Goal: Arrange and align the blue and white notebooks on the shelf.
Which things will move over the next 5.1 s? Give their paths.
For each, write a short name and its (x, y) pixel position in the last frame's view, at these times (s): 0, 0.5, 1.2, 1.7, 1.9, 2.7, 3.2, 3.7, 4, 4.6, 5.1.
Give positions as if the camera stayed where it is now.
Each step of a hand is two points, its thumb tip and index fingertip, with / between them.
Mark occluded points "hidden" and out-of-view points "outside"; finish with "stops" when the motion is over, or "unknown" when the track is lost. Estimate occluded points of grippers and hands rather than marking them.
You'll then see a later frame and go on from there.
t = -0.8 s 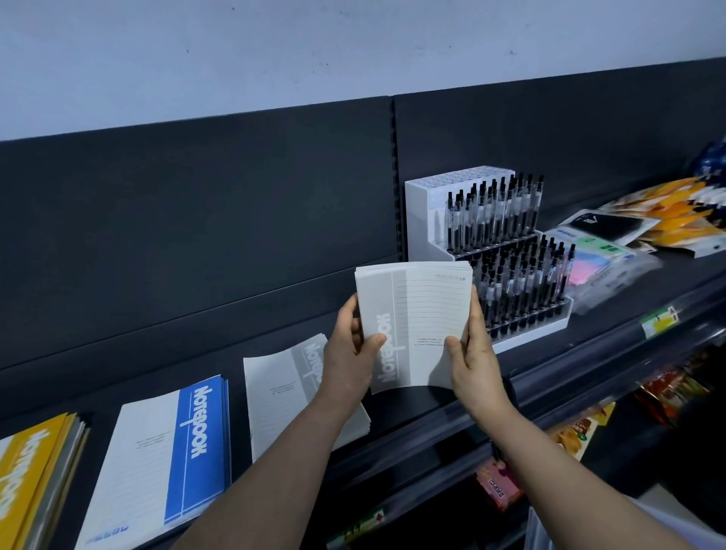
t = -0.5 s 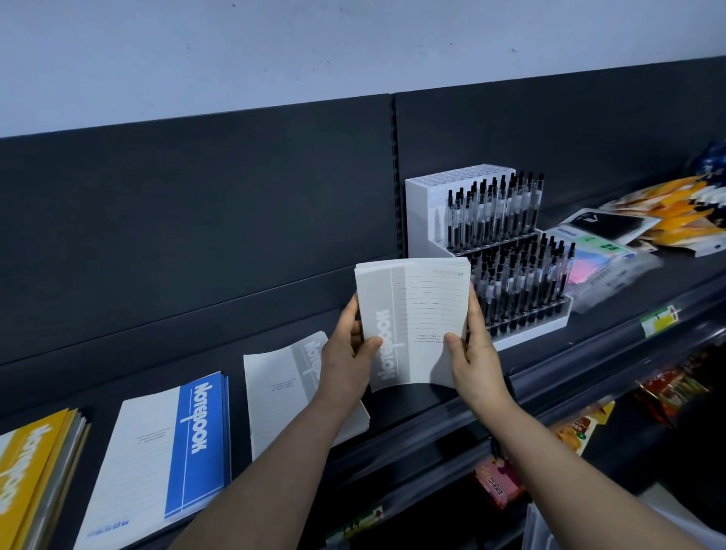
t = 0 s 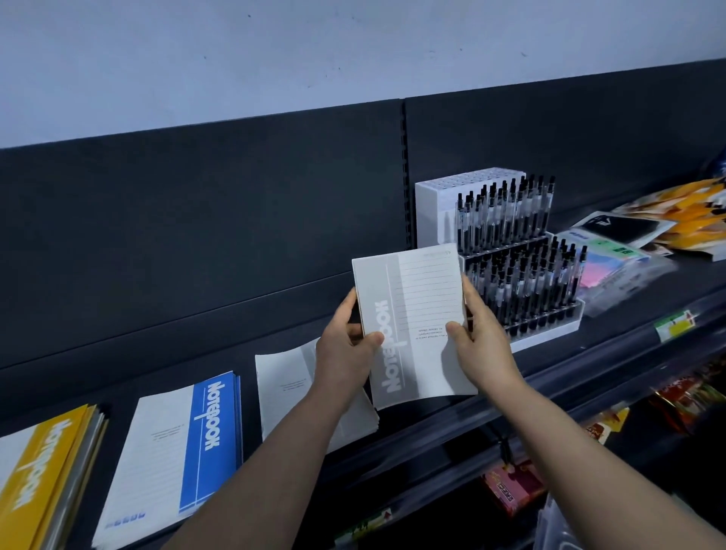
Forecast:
gray and white notebook stack: (413, 325) (415, 343) (419, 363) (419, 366) (415, 365) (423, 358) stops
gray and white notebook stack: (299, 391) (299, 391) (299, 391) (299, 391) (299, 391) (314, 400) (324, 406) (318, 403) (331, 394) stops
blue and white notebook stack: (174, 454) (174, 454) (174, 454) (174, 454) (174, 454) (174, 454) (174, 454) (174, 454) (172, 453) (202, 457) (178, 460)
yellow and white notebook stack: (34, 476) (34, 476) (34, 476) (34, 476) (34, 476) (34, 476) (34, 476) (34, 476) (34, 476) (34, 476) (37, 507)
left hand: (377, 335)/(355, 284) (387, 343)/(381, 335) (389, 361)/(388, 359) (387, 351)/(375, 352) (362, 342)/(360, 334) (286, 358)/(291, 343) (288, 361)/(302, 344) (194, 369)/(208, 352) (168, 399)/(174, 378) (200, 395)/(210, 380) (51, 430)/(78, 404)
right hand: (450, 322)/(461, 268) (444, 313)/(426, 294) (452, 334)/(439, 311) (439, 340)/(418, 322) (400, 340)/(389, 328) (317, 392)/(314, 385) (319, 400)/(310, 388) (260, 400)/(243, 395) (204, 444)/(200, 433) (210, 462)/(209, 437) (116, 457)/(109, 442)

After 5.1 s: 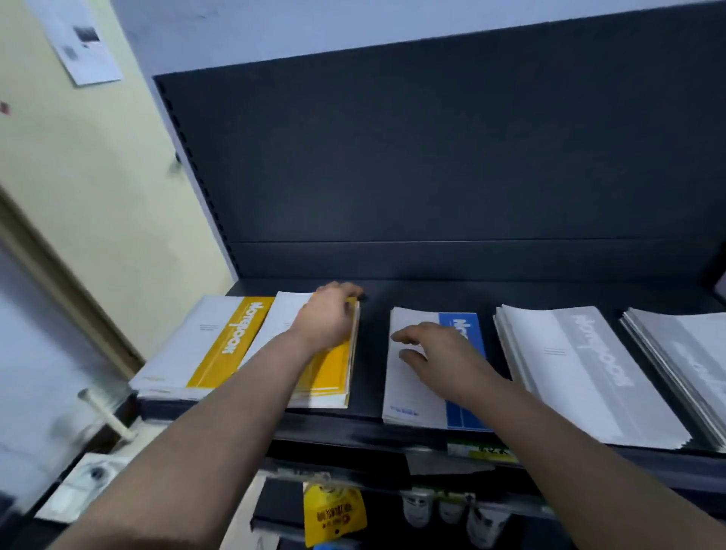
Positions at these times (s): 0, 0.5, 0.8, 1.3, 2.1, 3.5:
yellow and white notebook stack: (312, 352) (317, 349) (325, 353) (337, 359) (325, 354) (312, 352)
left hand: (346, 303)/(358, 289) (286, 289)/(296, 274) (311, 294)/(318, 295) (332, 302)/(335, 304) (300, 331)/(296, 330) (168, 345)/(176, 345)
right hand: (401, 346)/(390, 330) (298, 345)/(301, 321) (292, 353)/(297, 333) (311, 365)/(316, 343) (326, 367)/(352, 328) (214, 351)/(244, 338)

